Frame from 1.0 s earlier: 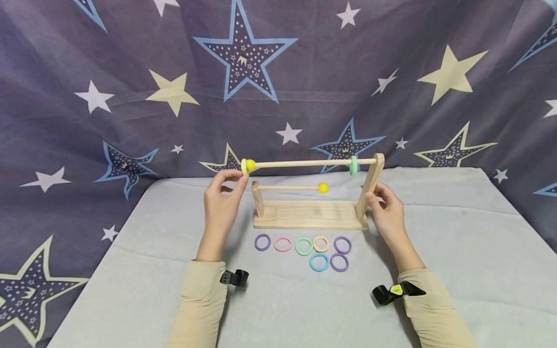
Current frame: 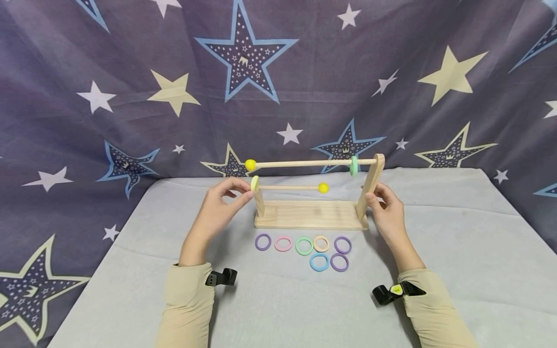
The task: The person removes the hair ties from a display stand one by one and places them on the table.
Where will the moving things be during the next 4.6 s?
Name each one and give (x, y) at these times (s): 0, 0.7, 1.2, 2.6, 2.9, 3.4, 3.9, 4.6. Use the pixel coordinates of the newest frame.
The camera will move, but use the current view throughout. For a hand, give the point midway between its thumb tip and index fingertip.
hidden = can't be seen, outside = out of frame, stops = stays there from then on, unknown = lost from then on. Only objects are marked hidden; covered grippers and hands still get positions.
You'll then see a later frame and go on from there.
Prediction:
yellow hair tie: (255, 183) (273, 202) (291, 222) (305, 260) (304, 259) (301, 263) stops
left hand: (247, 191) (264, 208) (279, 226) (294, 261) (293, 261) (297, 253) (303, 232) (310, 207)

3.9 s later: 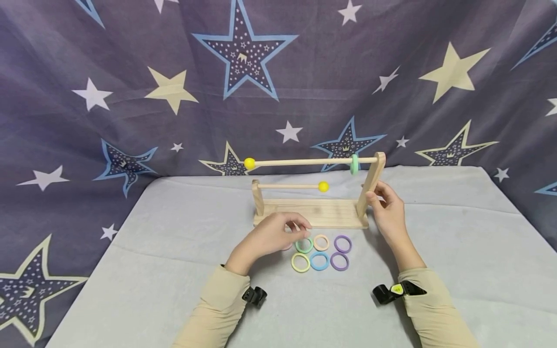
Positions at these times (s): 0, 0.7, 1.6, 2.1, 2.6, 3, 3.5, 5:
mint green hair tie: (355, 164) (355, 164) (355, 164) (355, 164) (356, 163) (357, 163) (357, 163) (330, 162)
left hand: (303, 231) (310, 206) (332, 180) (347, 171) (351, 171) (352, 170) (355, 171) (327, 170)

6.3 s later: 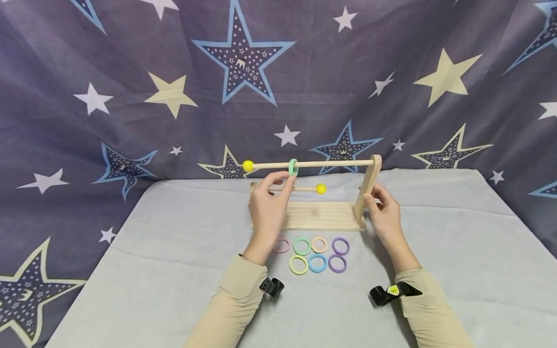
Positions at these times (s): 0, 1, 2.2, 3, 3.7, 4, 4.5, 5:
mint green hair tie: (293, 168) (269, 169) (245, 166) (250, 189) (269, 223) (273, 233) (280, 251) (282, 260)
left hand: (287, 175) (260, 174) (240, 173) (248, 196) (259, 231) (262, 240) (269, 254) (271, 261)

